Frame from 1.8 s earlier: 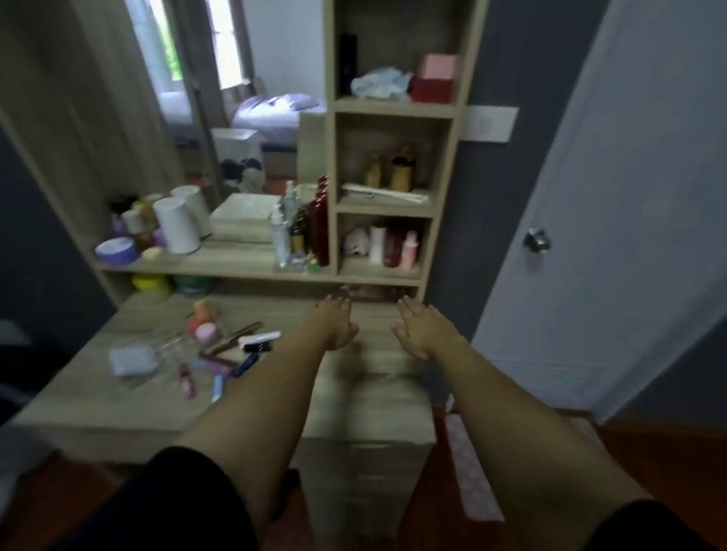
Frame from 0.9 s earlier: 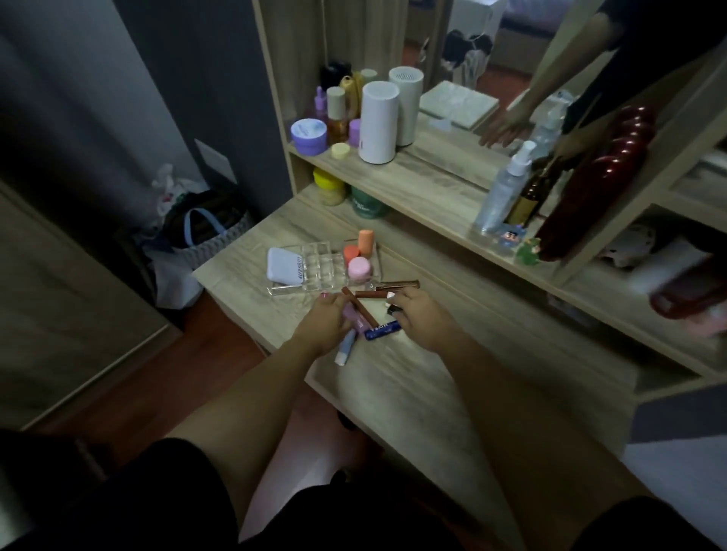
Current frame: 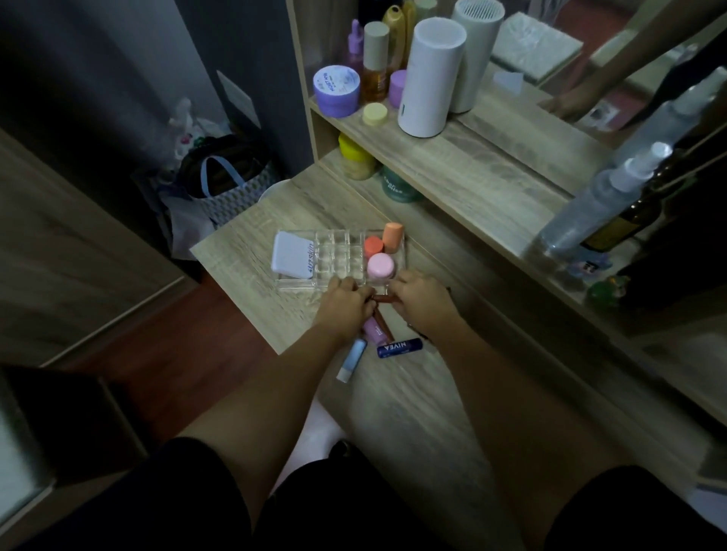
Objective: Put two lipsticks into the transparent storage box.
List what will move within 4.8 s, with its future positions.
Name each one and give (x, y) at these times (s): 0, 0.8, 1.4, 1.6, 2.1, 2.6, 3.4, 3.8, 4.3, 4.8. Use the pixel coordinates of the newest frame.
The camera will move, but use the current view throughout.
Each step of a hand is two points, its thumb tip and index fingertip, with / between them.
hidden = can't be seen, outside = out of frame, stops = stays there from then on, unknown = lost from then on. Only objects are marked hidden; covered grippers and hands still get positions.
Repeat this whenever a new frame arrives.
slim brown lipstick: (381, 322) (375, 315) (333, 250) (310, 224) (313, 232) (315, 225) (316, 220) (316, 223) (317, 223) (321, 227)
slim brown lipstick: (383, 298) (390, 292) (369, 225) (348, 216) (333, 229) (338, 222) (338, 219) (338, 220) (336, 222) (338, 229)
left hand: (373, 300)/(370, 288) (374, 284)/(367, 286) (324, 218)/(319, 210) (304, 200)/(299, 187) (315, 227)/(319, 214) (319, 228)/(322, 214) (320, 224)/(322, 209) (320, 223)/(322, 208) (320, 224)/(321, 208) (317, 240)/(309, 232)
right hand: (395, 295)/(388, 284) (396, 295)/(396, 285) (378, 224)/(384, 194) (358, 215)/(358, 184) (340, 231)/(336, 215) (341, 236)/(339, 219) (342, 230)/(339, 219) (345, 230)/(340, 221) (343, 230)/(338, 220) (363, 241)/(359, 228)

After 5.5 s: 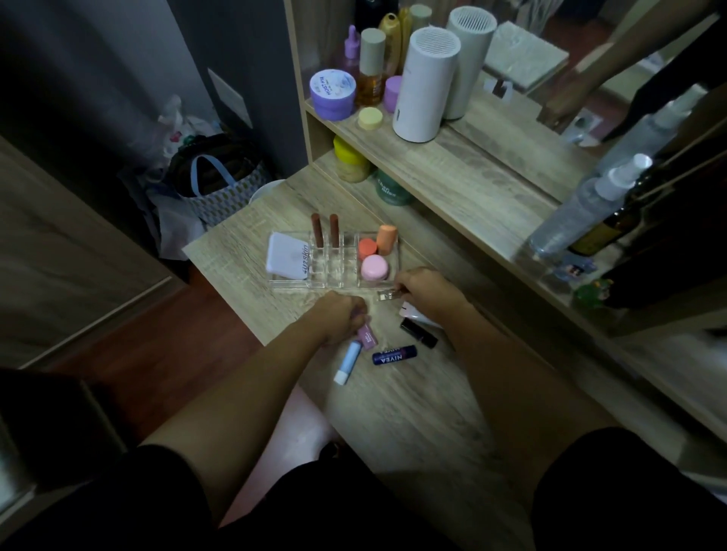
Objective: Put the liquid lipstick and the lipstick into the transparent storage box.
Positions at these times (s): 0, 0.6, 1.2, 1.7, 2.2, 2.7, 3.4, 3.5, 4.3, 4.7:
purple liquid lipstick with blue cap: (365, 334) (352, 295) (301, 242) (310, 244) (317, 243) stops
slim lipstick with silver cap: (392, 294) (391, 246) (359, 216) (356, 234) (351, 229) stops
pink lip gloss with dark red cap: (323, 320) (323, 320) (323, 320) (323, 320) (323, 320) (323, 320) (330, 309) (338, 306) (318, 242) (326, 242)
white and pink squeeze tube: (418, 315) (418, 315) (418, 315) (418, 315) (418, 315) (418, 315) (417, 305) (410, 295) (362, 257) (355, 246)
left hand: (368, 314)/(362, 311) (355, 274)/(350, 274) (299, 236)/(285, 226) (313, 248)/(305, 234) (323, 246)/(307, 244) (322, 261)/(298, 252) (330, 320)/(322, 313) (336, 320)/(331, 316) (319, 239)/(311, 216) (328, 232)/(324, 223)
right hand: (407, 291)/(402, 283) (400, 263)/(398, 238) (359, 224)/(365, 202) (357, 242)/(359, 225) (351, 238)/(352, 219) (372, 247)/(373, 231) (424, 313)/(423, 299) (416, 302)/(413, 288) (367, 250)/(365, 236) (369, 240)/(367, 232)

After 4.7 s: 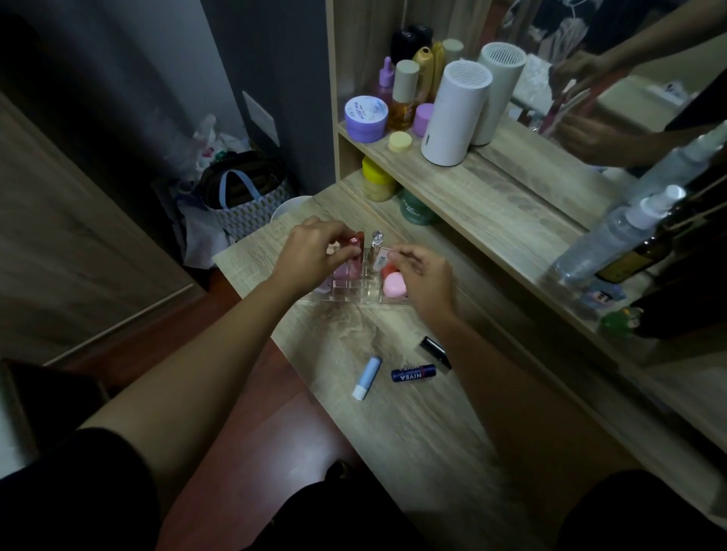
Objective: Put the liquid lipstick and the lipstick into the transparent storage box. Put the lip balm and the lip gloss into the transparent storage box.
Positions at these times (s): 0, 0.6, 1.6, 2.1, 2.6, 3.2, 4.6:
light blue lip balm: (367, 377) (367, 377) (367, 377) (373, 374) (331, 291) (338, 278) (339, 278)
dark blue Nivea lip balm: (413, 373) (413, 373) (413, 373) (409, 376) (374, 293) (359, 282) (356, 283)
left hand: (356, 247)/(352, 239) (359, 260)/(354, 246) (354, 269)/(351, 259) (378, 390)/(361, 371) (340, 306)/(327, 300) (340, 284)/(331, 286) (342, 280)/(334, 287)
right hand: (395, 257)/(392, 250) (386, 255)/(385, 248) (402, 280)/(399, 268) (422, 378)/(412, 369) (368, 310)/(373, 295) (356, 296)/(358, 280) (421, 355)/(435, 337)

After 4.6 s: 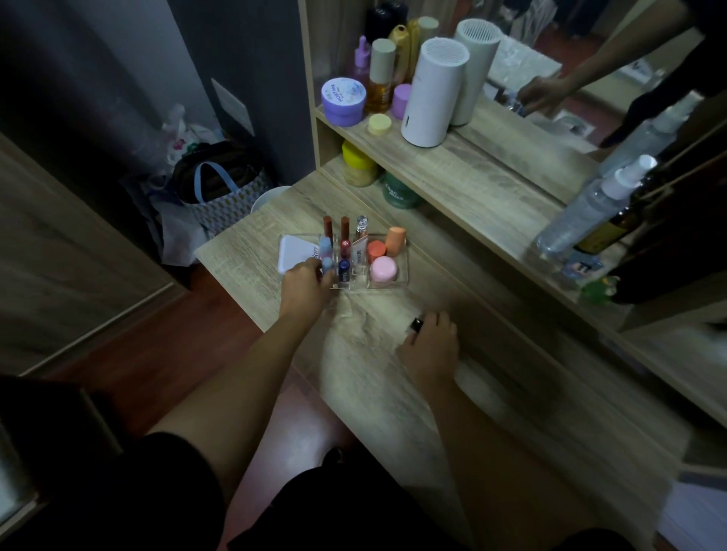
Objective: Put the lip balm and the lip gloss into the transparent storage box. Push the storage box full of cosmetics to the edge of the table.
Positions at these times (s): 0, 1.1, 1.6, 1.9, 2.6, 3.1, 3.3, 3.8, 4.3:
transparent storage box: (344, 262) (344, 262) (344, 262) (344, 262) (344, 262) (344, 263) (344, 264) (350, 271) (414, 316)
slim brown lipstick: (328, 227) (328, 227) (328, 227) (328, 227) (328, 227) (329, 228) (329, 229) (335, 236) (410, 274)
slim brown lipstick: (344, 228) (344, 228) (344, 228) (344, 228) (344, 228) (346, 230) (346, 230) (352, 237) (427, 282)
purple liquid lipstick with blue cap: (326, 247) (326, 247) (326, 247) (326, 247) (326, 247) (326, 249) (326, 249) (332, 257) (397, 294)
slim lipstick with silver cap: (361, 227) (361, 227) (361, 227) (361, 227) (361, 227) (364, 229) (363, 229) (369, 237) (444, 286)
pink lip gloss with dark red cap: (344, 249) (344, 249) (344, 249) (344, 249) (344, 249) (346, 252) (346, 253) (351, 259) (416, 302)
white and pink squeeze tube: (359, 252) (359, 252) (359, 252) (359, 252) (359, 252) (361, 253) (361, 253) (366, 260) (432, 308)
light blue lip balm: (327, 266) (327, 268) (327, 268) (327, 268) (327, 268) (327, 271) (327, 271) (333, 279) (394, 318)
dark blue Nivea lip balm: (344, 269) (344, 269) (344, 269) (344, 269) (344, 269) (345, 271) (345, 270) (351, 277) (411, 322)
black lipstick: (416, 327) (361, 270) (361, 271) (360, 270) (360, 271) (361, 272) (360, 272) (365, 278) (425, 331)
left hand: (330, 267)/(323, 275) (328, 269)/(323, 274) (329, 272)/(322, 273) (330, 272)/(323, 272) (329, 268)/(316, 256) (269, 263)/(272, 263) (273, 264)/(286, 259) (288, 277)/(300, 260) (354, 305)/(370, 285)
right hand: (413, 337)/(425, 319) (362, 281)/(362, 260) (365, 279)/(363, 261) (363, 280)/(365, 257) (367, 280)/(375, 259) (374, 293)/(404, 252) (374, 289)/(400, 253) (384, 299)/(412, 260) (441, 356)/(484, 324)

